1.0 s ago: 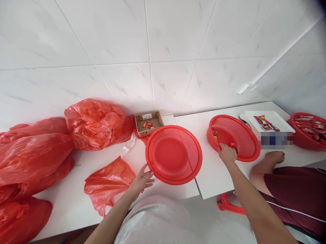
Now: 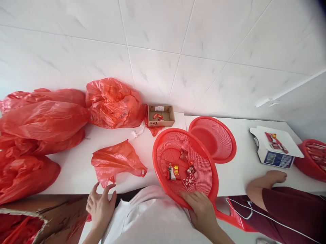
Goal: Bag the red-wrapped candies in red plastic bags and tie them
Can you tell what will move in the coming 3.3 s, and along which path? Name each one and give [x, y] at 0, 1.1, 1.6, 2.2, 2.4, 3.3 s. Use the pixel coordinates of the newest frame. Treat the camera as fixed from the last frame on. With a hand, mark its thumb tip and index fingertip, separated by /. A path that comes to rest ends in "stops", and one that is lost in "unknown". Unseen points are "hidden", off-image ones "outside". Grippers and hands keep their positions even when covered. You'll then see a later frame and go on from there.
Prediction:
red plastic bag: [117, 162] [138, 167] [150, 170] [154, 170] [152, 172] [145, 173]
red plastic colander basket: [185, 168] [193, 153] stops
red and yellow wrapped candy: [174, 172] [174, 172] [174, 172] [170, 146] [151, 168] [152, 167]
red white-dotted candy packet: [189, 182] [189, 182] [189, 182] [189, 182] [189, 182] [195, 162]
left hand: [115, 188]/[114, 185] [116, 170]/[110, 171] [124, 165]/[119, 156] [131, 168]/[129, 159] [133, 171]/[132, 159] [125, 174]/[121, 163]
right hand: [190, 202]/[178, 193] [140, 173]/[136, 169] [177, 148]/[177, 139] [168, 155]/[164, 143] [151, 176]/[143, 168] [191, 160]/[191, 160]

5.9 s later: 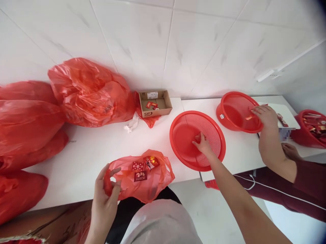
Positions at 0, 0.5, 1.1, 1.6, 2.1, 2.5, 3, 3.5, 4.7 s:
red plastic bag: [140, 176] [138, 177] [125, 180] [134, 174] [134, 174] [133, 179] [123, 179] [125, 199] [139, 170]
red wrapped candy: [198, 138] [193, 143] [139, 178] hidden hidden hidden hidden hidden hidden
left hand: [120, 179]/[109, 165] [114, 185]/[101, 169] [111, 191]/[99, 173] [102, 193]/[99, 178] [98, 192]/[101, 195] [105, 192]/[107, 191] [95, 198]/[96, 200] [137, 191]/[140, 195] [127, 187]/[135, 173]
right hand: [194, 140]/[202, 133] [192, 141]/[192, 137] [140, 168]/[137, 162] [155, 165]/[154, 158] [158, 163]/[164, 162] [153, 163]/[155, 162] [153, 168]/[147, 168] [129, 194]/[112, 194] [147, 153]/[154, 159]

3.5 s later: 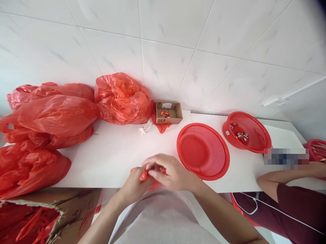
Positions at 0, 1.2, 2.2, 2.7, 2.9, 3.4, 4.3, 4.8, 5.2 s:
red plastic bag: [149, 176] [155, 162] [157, 177] [161, 186] [160, 186] [161, 187] [154, 166] [155, 174] [153, 153]
left hand: [156, 174]/[158, 178] [144, 173]/[151, 164] [149, 175]/[155, 166] [158, 184]/[165, 178] [159, 184]/[166, 176] [161, 185]/[168, 181] [141, 157]/[151, 155] [151, 159]/[154, 164] [150, 161]/[150, 161]
right hand: [154, 172]/[144, 168] [163, 149]/[167, 156] [159, 144]/[161, 150] [155, 162]/[158, 166] [154, 164]/[157, 168] [155, 167]/[158, 171] [157, 149]/[159, 153] [154, 154]/[152, 150] [155, 161]/[157, 158]

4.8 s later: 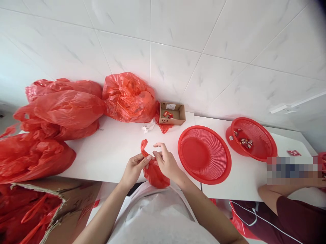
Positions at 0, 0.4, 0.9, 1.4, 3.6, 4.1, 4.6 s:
red plastic bag: [154, 171] [154, 150] [150, 164] [150, 175] hidden hidden hidden
red plastic colander basket: [252, 140] [252, 140] [252, 140] [252, 140] [252, 140] [252, 140] [232, 142]
left hand: [152, 156]/[154, 161] [150, 157]/[151, 157] [147, 166]/[145, 167] [145, 160]/[147, 158] [137, 152]/[133, 146] [151, 150]/[147, 145] [193, 164]/[188, 164]
right hand: [155, 151]/[153, 147] [155, 157]/[158, 155] [155, 162]/[151, 159] [150, 162]/[148, 162] [204, 152]/[202, 151] unknown

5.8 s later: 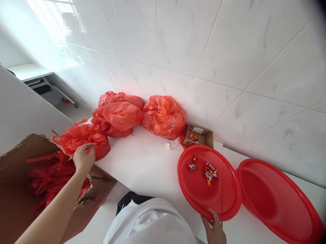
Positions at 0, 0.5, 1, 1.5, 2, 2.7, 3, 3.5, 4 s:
red bag stuffed with plastic bags: [120, 117] [120, 115] [143, 151] [146, 163] [151, 166] [147, 151] [139, 152] [134, 141] [136, 140]
red plastic bag: hidden hidden hidden hidden hidden hidden [147, 165] [174, 155] [159, 182]
left hand: [95, 148]/[97, 146] [124, 124]/[118, 116] [134, 163]/[137, 166] [131, 166]/[135, 162] [145, 177]/[152, 164] [132, 150]/[134, 146] [131, 160]/[126, 148] [144, 156]/[146, 156] [155, 174]/[157, 174]
right hand: [206, 214]/[209, 211] [200, 222]/[210, 218] [188, 194]/[191, 191] [143, 165]/[143, 159] [151, 169]/[148, 171] [151, 167]/[156, 155] [155, 166]/[153, 169] [186, 180]/[184, 176] [165, 189]/[159, 182]

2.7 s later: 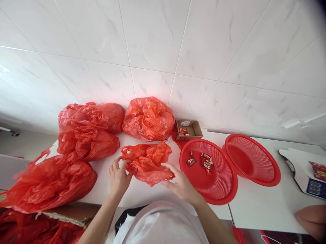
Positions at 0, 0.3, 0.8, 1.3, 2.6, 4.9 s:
red bag stuffed with plastic bags: [149, 163] [145, 170] [127, 156] [130, 154] stops
red plastic bag: hidden [161, 182] [184, 158] [174, 191] [165, 198] [165, 184]
left hand: [130, 168]/[130, 162] [137, 182]/[127, 171] [145, 168]/[146, 167] [164, 183]/[166, 182] [145, 188]/[144, 188] unknown
right hand: [164, 180]/[163, 164] [172, 179]/[168, 182] [205, 179]/[202, 176] [185, 196]/[177, 192] [179, 209]/[173, 203] [178, 181]/[175, 174]

